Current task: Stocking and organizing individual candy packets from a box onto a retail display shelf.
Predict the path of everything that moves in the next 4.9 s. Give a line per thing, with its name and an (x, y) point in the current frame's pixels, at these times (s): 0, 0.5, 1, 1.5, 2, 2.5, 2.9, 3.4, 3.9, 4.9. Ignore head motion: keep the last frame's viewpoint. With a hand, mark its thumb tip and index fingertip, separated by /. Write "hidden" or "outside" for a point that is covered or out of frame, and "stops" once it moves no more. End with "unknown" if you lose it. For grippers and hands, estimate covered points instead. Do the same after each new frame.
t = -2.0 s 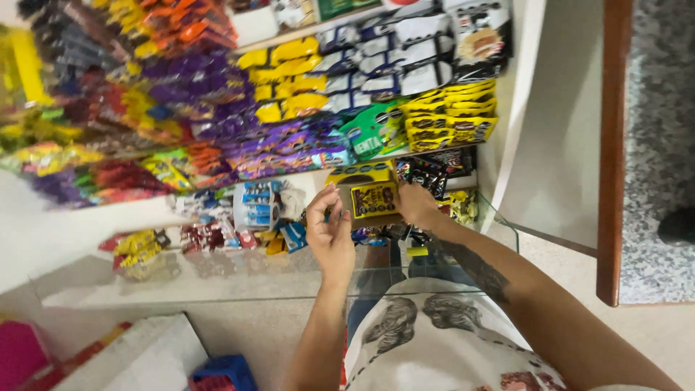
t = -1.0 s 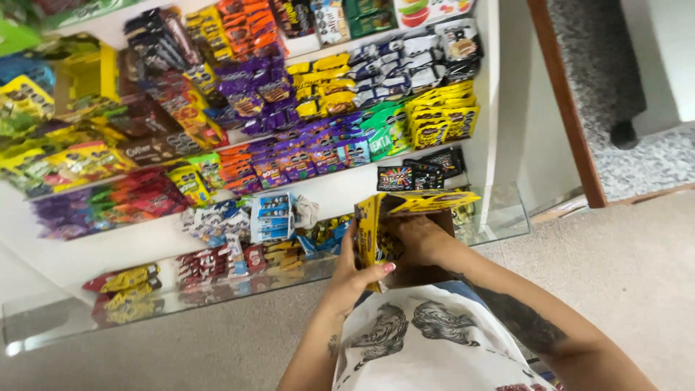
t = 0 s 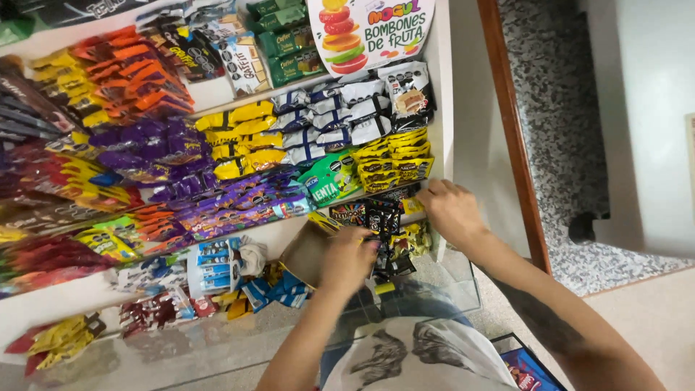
yellow cardboard display box: (312, 252) (321, 248) (321, 248) (321, 248) (321, 248) (321, 248) (321, 248) (321, 248) (321, 248) (275, 303)
yellow peanut candy packet: (410, 203) (388, 177) (387, 175) (389, 177) (390, 181) (387, 180) (384, 184) (394, 178) (394, 177) hidden
green mint candy bag: (329, 179) (329, 179) (329, 179) (329, 179) (329, 179) (329, 179) (321, 176) (316, 168) (322, 173) hidden
left hand: (377, 245)/(367, 236) (416, 223)/(414, 188) (398, 182)/(397, 177) (427, 222)/(425, 187) (424, 216)/(421, 193) (392, 234)/(388, 216) (339, 177)/(341, 160) (340, 177)/(340, 175) (336, 197)/(338, 168) (217, 351)/(217, 366)
right hand: (428, 209)/(427, 202) (415, 165)/(412, 169) (416, 164)/(412, 168) (425, 165)/(418, 164) (428, 178)/(423, 174) (424, 162)/(418, 161) (411, 186)/(403, 182) (371, 212)/(357, 185) (380, 199)/(371, 203) (319, 263)/(319, 236)

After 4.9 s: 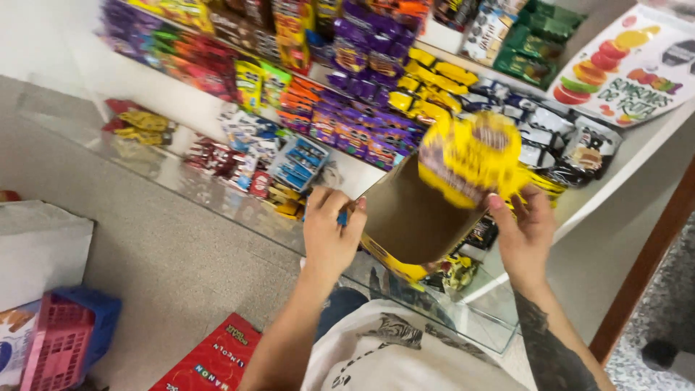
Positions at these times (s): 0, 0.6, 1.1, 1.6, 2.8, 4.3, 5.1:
yellow cardboard display box: (432, 206) (57, 358) outside outside outside hidden hidden
left hand: (360, 207)/(349, 217) outside/(34, 372) unknown
right hand: (484, 205)/(497, 187) (78, 300)/(99, 274) outside outside outside outside outside

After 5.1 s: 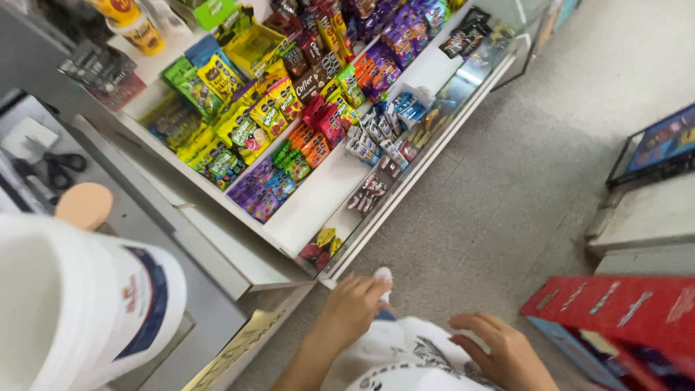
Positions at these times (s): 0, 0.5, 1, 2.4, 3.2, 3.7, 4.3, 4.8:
bunch of black candy packets: (476, 20) (476, 20) (476, 20) (474, 13) (475, 14) (476, 12) (474, 13) (475, 4)
left hand: (383, 305)/(390, 284) (481, 131)/(486, 117) (496, 43)/(490, 40) (493, 21)/(485, 18) (475, 11)/(470, 11) (472, 16)/(469, 13) (475, 17)/(467, 22) (469, 19)/(460, 19)
right hand: (453, 338)/(451, 326) (538, 130)/(532, 128) outside/(542, 1) (477, 6)/outside (482, 18)/(485, 17) (480, 20)/(480, 22) (476, 11)/(483, 17) (479, 1)/(479, 5)

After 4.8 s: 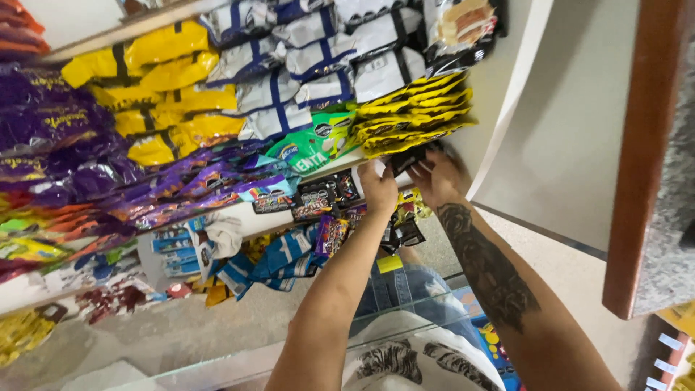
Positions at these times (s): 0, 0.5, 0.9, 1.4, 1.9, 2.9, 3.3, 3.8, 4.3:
black Rocklets candy packet: (344, 187) (344, 187) (344, 187) (331, 196) (336, 186) (403, 151) (406, 159) (404, 167) (405, 152)
left hand: (387, 168)/(377, 154) (392, 168)/(372, 161) (324, 214)/(330, 180) (332, 218)/(334, 176) (354, 190)/(355, 188) (390, 164)/(382, 156) (337, 208)/(336, 188) (392, 185)/(375, 169) (393, 162)/(379, 158)
right hand: (423, 155)/(424, 153) (412, 162)/(419, 149) (400, 184)/(403, 171) (354, 194)/(352, 189) (394, 205)/(397, 199) (409, 164)/(420, 151) (382, 196)/(383, 180) (410, 182)/(426, 162) (410, 163)/(420, 149)

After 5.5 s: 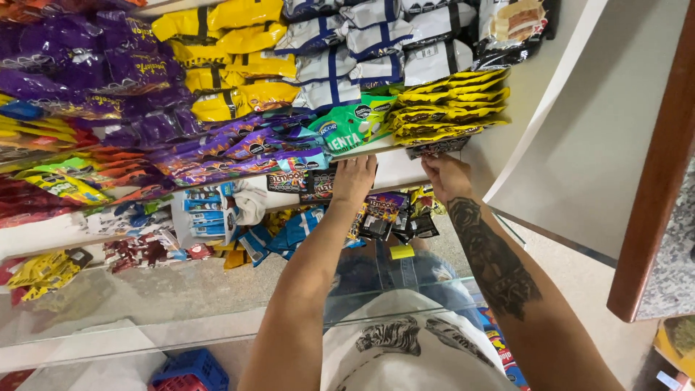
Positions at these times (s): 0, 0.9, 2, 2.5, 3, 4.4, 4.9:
black Rocklets candy packet: (353, 165) (434, 150) (441, 146) (443, 142) (443, 146) (441, 148) hidden
black Rocklets candy packet: (320, 186) (320, 186) (320, 186) (320, 186) (320, 186) (356, 184) (443, 151)
left hand: (368, 164)/(369, 158) (431, 154)/(418, 155) (430, 173)/(434, 171) (426, 174)/(441, 156) (423, 170)/(416, 152) (367, 178)/(369, 177) (445, 162)/(443, 167)
right hand: (428, 159)/(433, 151) (433, 172)/(438, 154) (454, 166)/(451, 155) (453, 167)/(460, 150) (447, 174)/(450, 155) (450, 165)/(452, 155) (444, 189)/(440, 178)

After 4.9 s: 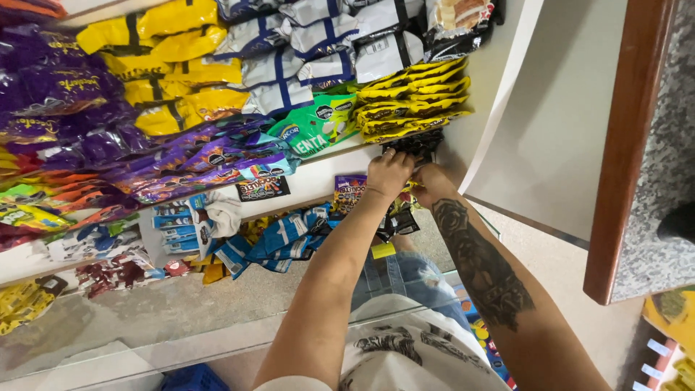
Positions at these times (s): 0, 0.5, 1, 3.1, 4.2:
black Rocklets candy packet: (263, 188) (263, 188) (254, 193) (398, 168) (398, 168)
black Rocklets candy packet: hidden hidden hidden (382, 204) (358, 195)
left hand: (409, 162)/(408, 168) (357, 194)/(356, 177) (290, 185)/(285, 177) (369, 208)/(373, 197) (338, 191)/(342, 188)
right hand: (416, 188)/(411, 177) (413, 169)/(411, 154) (414, 171)/(408, 156) (413, 203)/(416, 211) (375, 187)/(376, 179)

